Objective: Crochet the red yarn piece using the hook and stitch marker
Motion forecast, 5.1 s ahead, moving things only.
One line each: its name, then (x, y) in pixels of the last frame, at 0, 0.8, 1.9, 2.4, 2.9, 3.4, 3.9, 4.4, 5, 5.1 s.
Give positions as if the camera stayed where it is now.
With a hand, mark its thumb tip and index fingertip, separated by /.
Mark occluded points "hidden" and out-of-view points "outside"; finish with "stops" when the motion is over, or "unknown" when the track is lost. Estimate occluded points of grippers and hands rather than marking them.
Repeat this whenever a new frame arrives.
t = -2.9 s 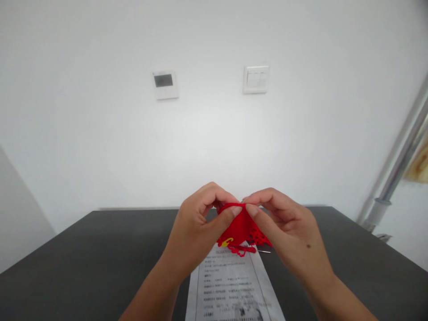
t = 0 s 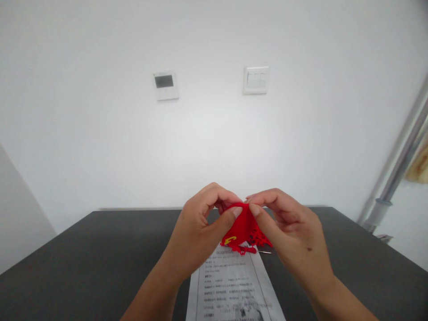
yellow stitch marker: (230, 240) (225, 232) (229, 235) hidden hidden hidden hidden hidden hidden hidden
left hand: (238, 207)/(240, 210) (233, 205)/(235, 213) (235, 207)/(238, 213) (234, 209)/(240, 217) (236, 207)/(237, 215) (239, 205)/(242, 209) (234, 202)/(234, 210) (234, 204)/(232, 211) stops

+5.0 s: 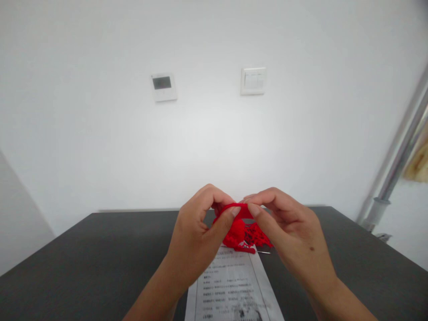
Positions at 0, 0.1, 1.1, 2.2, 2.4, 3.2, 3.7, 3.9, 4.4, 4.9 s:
left hand: (231, 207)/(233, 216) (233, 207)/(233, 214) (241, 211)/(236, 217) (235, 207)/(238, 216) (236, 208)/(240, 216) (235, 207)/(232, 213) (236, 209)/(235, 216) (237, 210)/(234, 216) (233, 210)/(238, 218) (232, 210)/(238, 218)

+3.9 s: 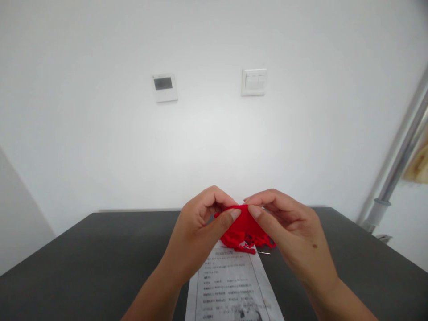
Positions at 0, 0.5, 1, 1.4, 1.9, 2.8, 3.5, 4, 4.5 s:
left hand: (238, 209)/(235, 215) (234, 210)/(238, 217) (233, 210)/(238, 217) (235, 208)/(240, 216) (227, 207)/(229, 213) (232, 208)/(231, 215) (232, 209)/(233, 216) (233, 211)/(232, 217) (235, 212)/(235, 218)

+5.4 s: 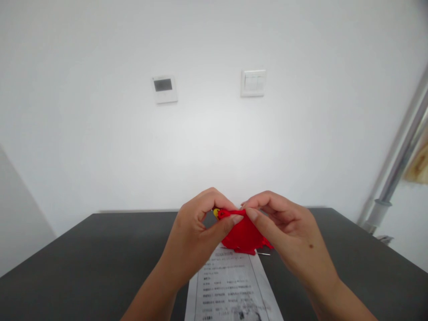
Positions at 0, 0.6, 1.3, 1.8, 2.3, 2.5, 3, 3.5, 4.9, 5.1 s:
yellow stitch marker: (216, 212) (218, 212) (225, 214) (219, 207) (218, 206) (219, 207) (221, 207) stops
left hand: (235, 214)/(235, 220) (236, 214)/(238, 219) (226, 199)/(229, 209) (234, 210)/(235, 212) (234, 206)/(232, 214) (234, 208)/(233, 214) (238, 208)/(236, 213) (237, 208)/(238, 215) (233, 205)/(233, 211) (235, 207)/(237, 213)

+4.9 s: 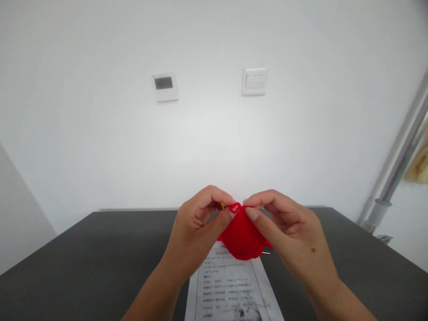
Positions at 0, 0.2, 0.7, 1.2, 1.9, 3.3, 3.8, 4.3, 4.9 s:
red crocheted piece: (243, 233) (244, 233) (244, 234) (245, 233) (247, 237) (249, 240) (250, 244) (249, 249) (249, 248)
yellow stitch marker: (223, 205) (224, 206) hidden hidden (235, 214) (236, 213) (237, 217) (233, 222) (234, 219)
left hand: (234, 205)/(234, 211) (236, 207)/(237, 213) (234, 203)/(233, 209) (235, 202)/(237, 208) (236, 202)/(239, 208) (242, 221)/(243, 209) (236, 215)/(234, 202) (233, 197)/(227, 191) (250, 207)/(237, 201)
right hand: (246, 207)/(241, 211) (246, 207)/(243, 214) (248, 206)/(246, 213) (248, 205)/(244, 214) (247, 207)/(246, 217) (245, 210)/(248, 218) (246, 211)/(247, 220) (241, 215)/(244, 227) (243, 212)/(245, 223)

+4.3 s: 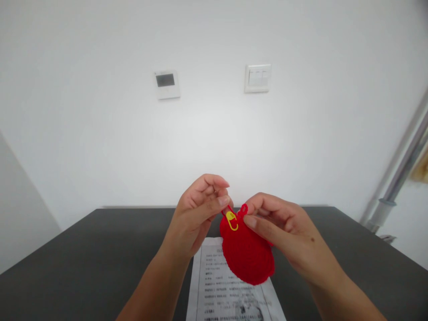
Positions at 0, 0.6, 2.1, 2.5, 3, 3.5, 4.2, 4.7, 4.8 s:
red crocheted piece: (247, 248) (247, 246) (247, 234) stops
yellow stitch marker: (231, 220) (233, 217) (240, 204) stops
left hand: (232, 195)/(226, 190) (249, 206)/(236, 200) (240, 212)/(238, 198) (242, 209)/(243, 208) (242, 202)/(240, 209) (238, 202)/(240, 208) (239, 204)/(240, 202) (242, 208)/(241, 202) (243, 209)/(242, 204)
right hand: (239, 214)/(243, 226) (241, 211)/(244, 222) (249, 203)/(252, 210) (248, 204)/(252, 212) (250, 203)/(254, 212) (250, 199)/(253, 209) stops

